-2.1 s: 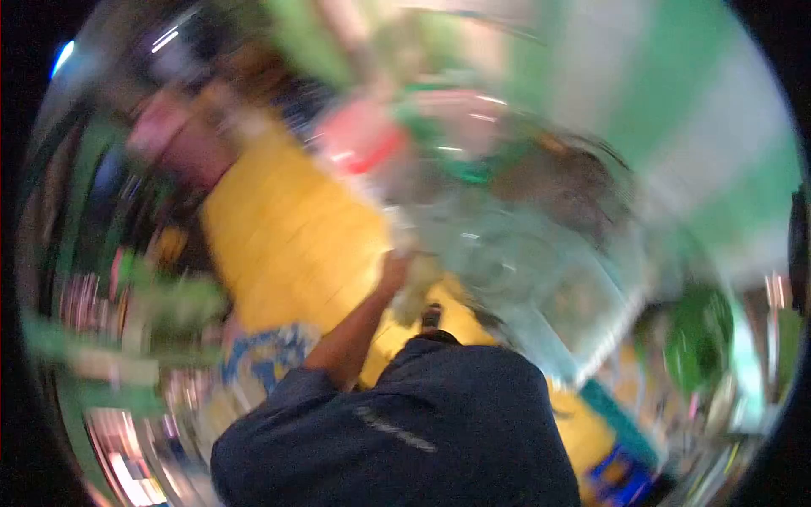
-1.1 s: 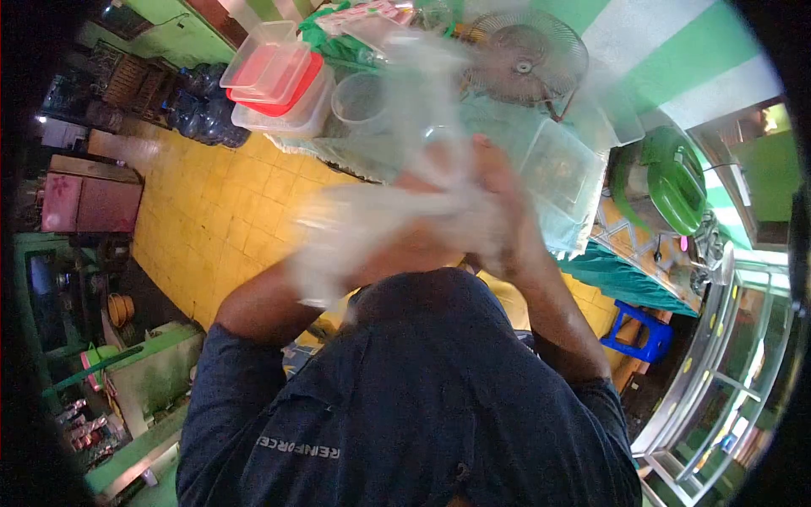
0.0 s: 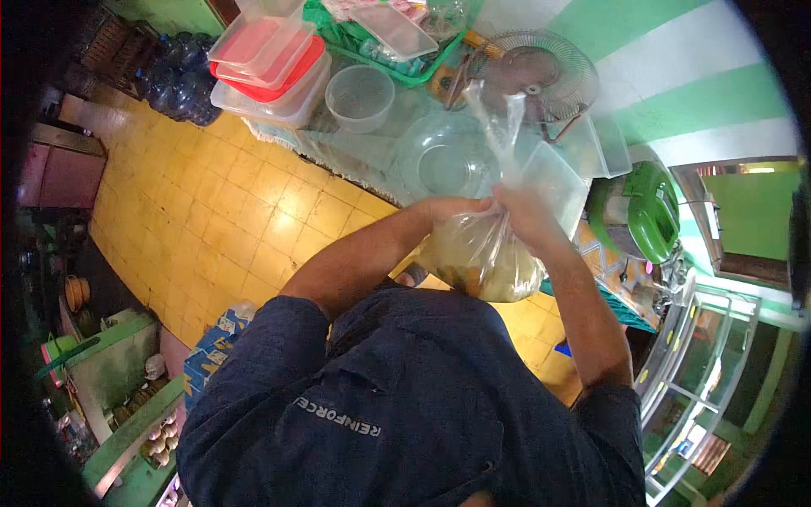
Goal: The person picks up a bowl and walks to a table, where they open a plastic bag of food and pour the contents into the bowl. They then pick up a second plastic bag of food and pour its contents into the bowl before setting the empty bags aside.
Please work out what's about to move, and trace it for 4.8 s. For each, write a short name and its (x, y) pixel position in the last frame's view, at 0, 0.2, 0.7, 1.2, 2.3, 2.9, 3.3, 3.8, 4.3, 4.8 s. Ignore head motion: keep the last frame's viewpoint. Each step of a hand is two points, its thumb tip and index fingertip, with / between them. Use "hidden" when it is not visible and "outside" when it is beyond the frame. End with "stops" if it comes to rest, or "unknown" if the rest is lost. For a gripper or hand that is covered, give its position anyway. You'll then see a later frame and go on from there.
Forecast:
clear plastic bag of vegetable soup: (484, 247) (482, 252) (484, 248) (485, 243) (482, 235) (482, 233) stops
left hand: (489, 197)/(504, 223) (479, 201)/(500, 223) (475, 198)/(503, 211) (473, 199)/(501, 210) (468, 198)/(496, 207) (469, 201)/(497, 209) (467, 197)/(495, 204) (466, 194)/(493, 200) (473, 206)/(497, 215) (474, 195)/(505, 204)
right hand: (500, 184)/(492, 206) (480, 196)/(482, 216) (471, 197)/(475, 208) (465, 201)/(465, 207) (477, 201)/(470, 201) (470, 189)/(466, 192) (468, 191)/(464, 188) (463, 183)/(461, 188) (463, 192)/(464, 194) (463, 181)/(475, 186)

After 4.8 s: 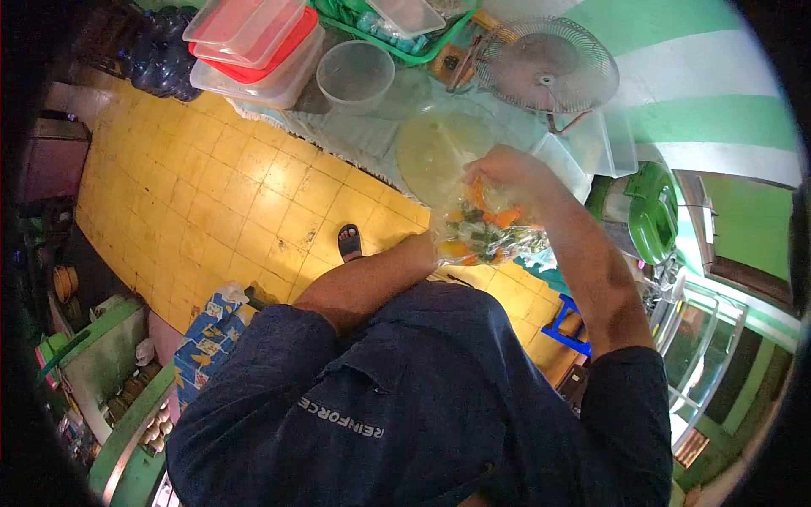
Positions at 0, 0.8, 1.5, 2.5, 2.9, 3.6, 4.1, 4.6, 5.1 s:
clear plastic bag of vegetable soup: (484, 224) (485, 200) (469, 152) (481, 137) (489, 137) (502, 128) (500, 128) (500, 127) (505, 133)
left hand: (478, 191)/(511, 203) (482, 157)/(515, 186) (435, 109)/(444, 100) (466, 72)/(467, 87) (460, 79)/(469, 84) (495, 64)/(501, 63) (482, 74)/(490, 70) (493, 67)/(497, 66) (495, 71)/(496, 70)
right hand: (466, 174)/(478, 179) (540, 189)/(538, 174) (536, 169)/(533, 169) (519, 173)/(530, 171) (541, 165)/(545, 170) (555, 172)/(561, 172) (562, 156)/(570, 154) (565, 156)/(572, 155) (561, 173)/(565, 169)

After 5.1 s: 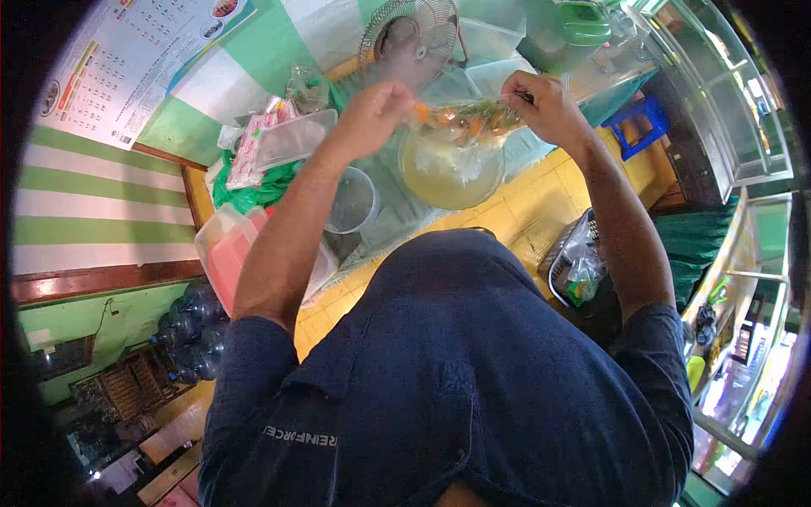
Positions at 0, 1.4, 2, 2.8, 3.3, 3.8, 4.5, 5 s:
clear plastic bag of vegetable soup: (461, 123) (489, 130) (483, 136) (474, 135) (482, 133) (566, 155) (697, 233) (717, 282)
large clear glass bowl: (451, 165) (451, 165) (455, 157) (450, 164) (448, 168) (527, 180) (685, 234) (713, 270)
left hand: (409, 104)/(407, 102) (462, 86)/(459, 84) (445, 109)/(445, 102) (433, 106)/(434, 109) (430, 100)/(432, 101) (528, 104)/(528, 106) (698, 193)/(697, 195) (724, 257)/(723, 257)
right hand: (510, 98)/(509, 92) (523, 119)/(529, 123) (512, 135)/(510, 135) (515, 157)/(496, 151) (523, 156)/(507, 150) (594, 190)/(582, 175) (698, 268)/(691, 253) (712, 309)/(710, 295)

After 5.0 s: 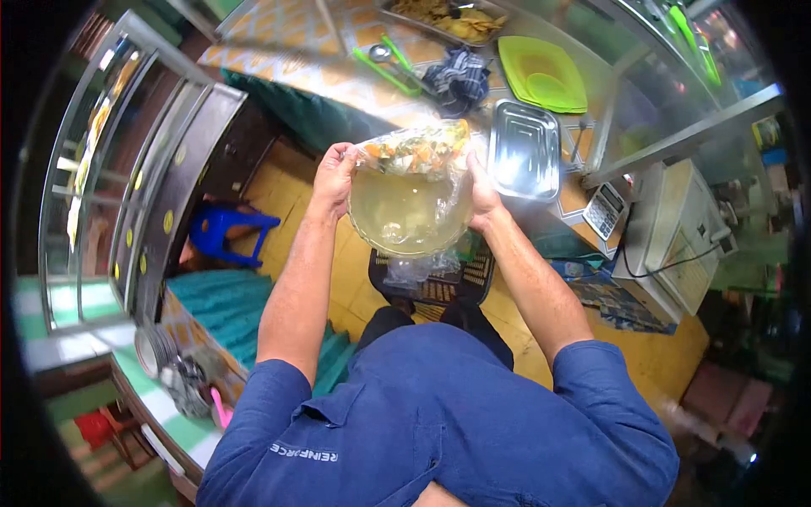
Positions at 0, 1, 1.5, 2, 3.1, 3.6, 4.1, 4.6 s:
clear plastic bag of vegetable soup: (413, 151) (460, 85) (472, 81) (475, 72) (464, 59) (463, 54) (467, 52) (463, 46)
large clear glass bowl: (411, 203) (444, 114) (454, 108) (446, 93) stops
left hand: (355, 148)/(356, 148) (419, 67)/(422, 70) (432, 56)/(432, 60) (437, 51)/(445, 47) (433, 27)/(439, 28) (446, 21)/(453, 21) (448, 30)/(458, 32) (454, 19)/(458, 18)
right hand: (472, 152)/(441, 153) (506, 93)/(488, 98) (515, 87)/(512, 93) (510, 63)/(527, 61) (511, 58)/(517, 51) (516, 48)/(521, 41) (511, 44)/(519, 37) (515, 41)/(522, 33)

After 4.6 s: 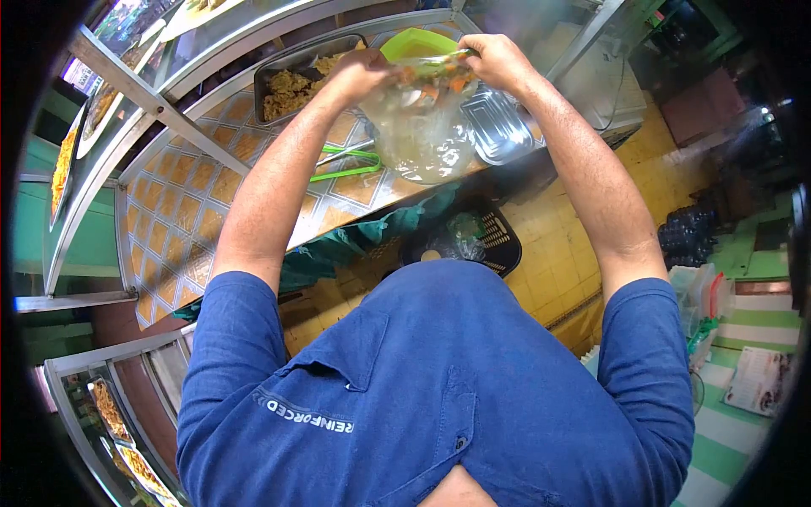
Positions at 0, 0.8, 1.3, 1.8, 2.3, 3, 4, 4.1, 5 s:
left hand: (395, 75)/(386, 71) (399, 65)/(389, 63) (399, 64)/(395, 59) (402, 61)/(405, 50) (409, 52)/(411, 43) (416, 46)/(416, 36) (409, 46)/(406, 36) (407, 47)/(400, 40) (405, 33)/(400, 32)
right hand: (465, 60)/(462, 49) (471, 59)/(462, 46) (473, 60)/(460, 51) (469, 61)/(459, 50) (472, 58)/(473, 47) (473, 54)/(471, 43) (482, 50)/(481, 44) (481, 48)/(481, 41) (481, 28)/(477, 23)

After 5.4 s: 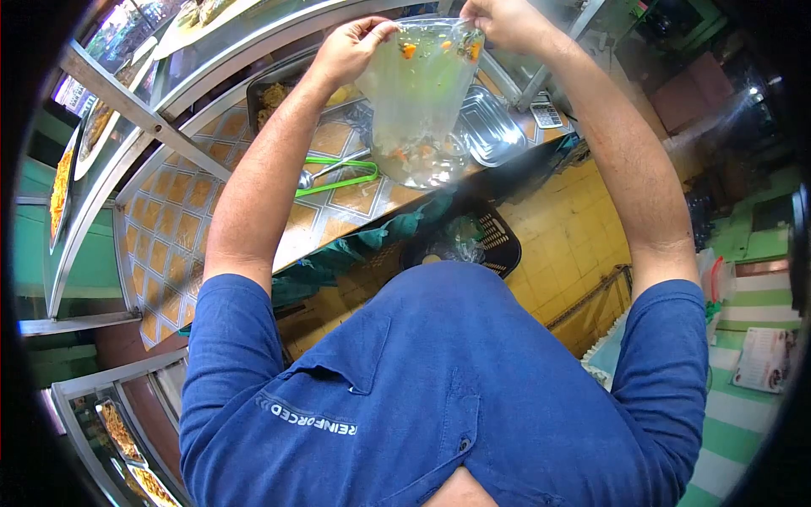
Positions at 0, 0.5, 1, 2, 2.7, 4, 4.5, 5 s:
left hand: (392, 29)/(395, 30) (401, 55)/(401, 45) (365, 62)/(353, 48) (363, 32)/(357, 42) (431, 41)/(422, 38) (384, 13)/(379, 16) (401, 43)/(390, 40) (383, 43)/(371, 41)
right hand: (476, 22)/(472, 18) (467, 16)/(465, 8) (478, 16)/(471, 9) (485, 14)/(484, 11) (464, 7)/(461, 5) (485, 7)/(488, 2) (492, 14)/(491, 8) (486, 23)/(488, 19)

